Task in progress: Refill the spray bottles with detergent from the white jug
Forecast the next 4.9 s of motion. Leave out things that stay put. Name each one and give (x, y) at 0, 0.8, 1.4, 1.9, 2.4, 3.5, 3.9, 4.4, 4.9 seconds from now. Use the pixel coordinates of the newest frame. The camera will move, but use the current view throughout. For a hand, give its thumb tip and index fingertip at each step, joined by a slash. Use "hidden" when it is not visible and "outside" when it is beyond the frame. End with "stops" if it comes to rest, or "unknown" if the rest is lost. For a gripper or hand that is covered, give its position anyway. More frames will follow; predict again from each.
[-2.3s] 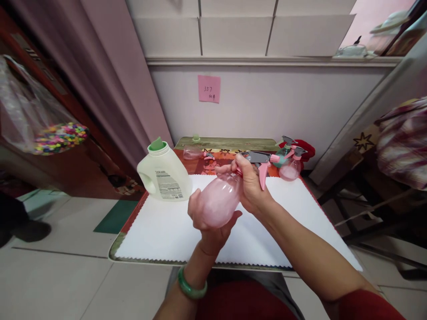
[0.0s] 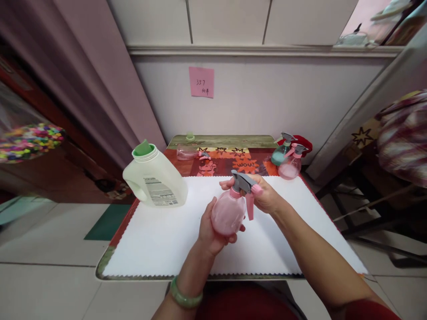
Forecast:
pink spray bottle with grey trigger head: (230, 209) (227, 222) (219, 200) (256, 155) hidden (262, 154) stops
clear pink bottle body: (186, 155) (186, 155) (186, 155) (186, 155) (186, 155) (199, 178) (209, 195) (211, 213) (218, 243)
grey and pink spray head with tube: (203, 156) (203, 156) (203, 156) (203, 156) (203, 156) (218, 165) (232, 173) (245, 178) (257, 193)
left hand: (218, 197)/(237, 204) (219, 207)/(240, 217) (208, 197)/(221, 195) (232, 193)/(228, 195) (230, 197)/(229, 198) (228, 200)/(223, 199) (189, 191)/(202, 188) (208, 216)/(198, 199) (219, 244)/(209, 246)
right hand: (246, 187)/(228, 185) (207, 206)/(204, 211) (217, 220)/(224, 187) (249, 159)/(260, 147) unknown

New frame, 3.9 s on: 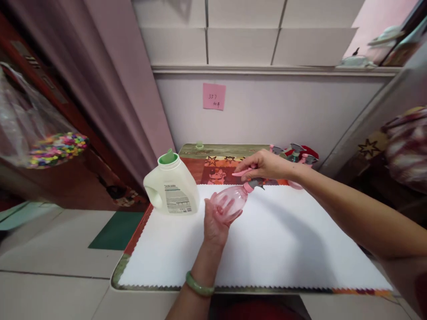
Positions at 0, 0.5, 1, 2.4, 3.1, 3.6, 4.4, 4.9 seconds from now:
clear pink bottle body: (230, 202) (236, 218) (248, 243) (258, 236) (247, 187) (244, 187) (241, 189) (241, 189)
grey and pink spray head with tube: (252, 180) (267, 185) (283, 199) (302, 156) (287, 195) stops
white detergent jug with green spout: (172, 187) (172, 187) (172, 187) (172, 187) (172, 187) (172, 187) (172, 187) (188, 189)
left hand: (208, 197)/(218, 194) (235, 221)/(220, 205) (245, 251)/(241, 250) (243, 225)/(265, 233) (258, 196)/(239, 180) (254, 196)/(237, 182) (171, 220)/(162, 222) (162, 216)/(156, 221)
right hand: (238, 177)/(235, 174) (260, 197)/(251, 191) (277, 195)/(267, 213) (301, 153)/(299, 169) (288, 192)/(295, 191) (272, 198)/(271, 199) (187, 202)/(203, 170) (190, 194)/(199, 177)

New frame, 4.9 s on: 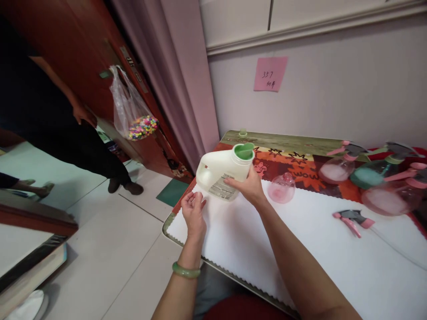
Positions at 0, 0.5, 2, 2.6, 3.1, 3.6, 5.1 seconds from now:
white detergent jug with green spout: (223, 173) (223, 173) (217, 161) (216, 159) (218, 156) (219, 154) (218, 151)
left hand: (199, 192)/(194, 194) (204, 175)/(211, 171) unknown

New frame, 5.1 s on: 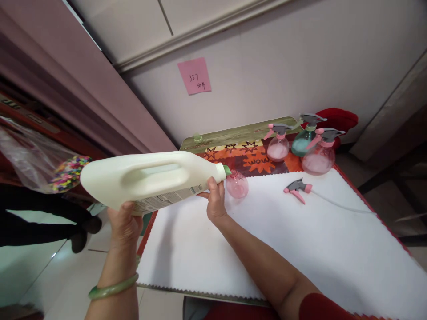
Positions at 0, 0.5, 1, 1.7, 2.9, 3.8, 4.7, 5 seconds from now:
white detergent jug with green spout: (152, 181) (151, 181) (149, 181) (145, 183) (141, 182) stops
left hand: (133, 199)/(123, 182) (134, 197)/(124, 183) (133, 198)/(120, 183) (128, 200)/(117, 184) (126, 200)/(115, 186) (128, 201)/(116, 185) (127, 200)/(114, 182) (126, 200)/(113, 182)

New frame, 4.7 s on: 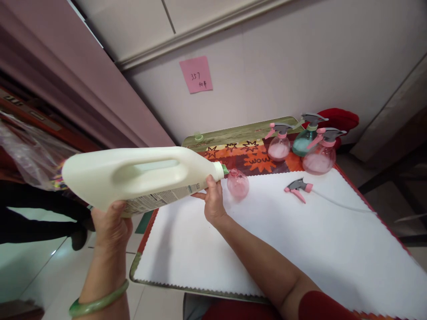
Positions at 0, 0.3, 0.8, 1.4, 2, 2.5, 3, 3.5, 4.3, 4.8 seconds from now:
white detergent jug with green spout: (142, 178) (142, 178) (141, 178) (140, 178) (139, 178) (139, 178) (137, 176) (136, 175) stops
left hand: (129, 197)/(117, 179) (129, 197)/(116, 179) (129, 196)/(114, 178) (129, 196)/(115, 178) (129, 195)/(114, 178) (129, 196)/(116, 179) (128, 196)/(114, 178) (127, 196)/(111, 175) stops

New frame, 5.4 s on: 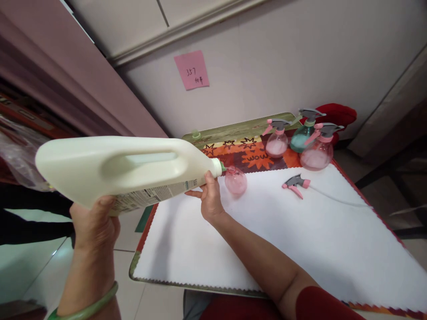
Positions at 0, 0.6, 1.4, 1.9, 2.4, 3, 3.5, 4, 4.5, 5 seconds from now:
white detergent jug with green spout: (127, 172) (127, 170) (127, 169) (129, 166) (129, 164) (131, 161) (132, 159) (134, 157) (139, 155) (143, 151)
left hand: (119, 192)/(100, 170) (119, 191)/(100, 170) (118, 190)/(101, 173) (119, 187)/(103, 172) (120, 185)/(108, 171) (123, 183)/(110, 169) (124, 181)/(109, 163) (125, 178)/(108, 159) (129, 174)/(112, 156) (132, 171)/(118, 154)
right hand: (208, 171)/(203, 164) (208, 171)/(203, 164) (208, 171)/(202, 164) (210, 170)/(203, 163) (210, 170)/(203, 163) (212, 169)/(204, 163) (212, 168)/(204, 162) (213, 168)/(206, 162) (215, 168)/(207, 161) (218, 166)/(207, 161)

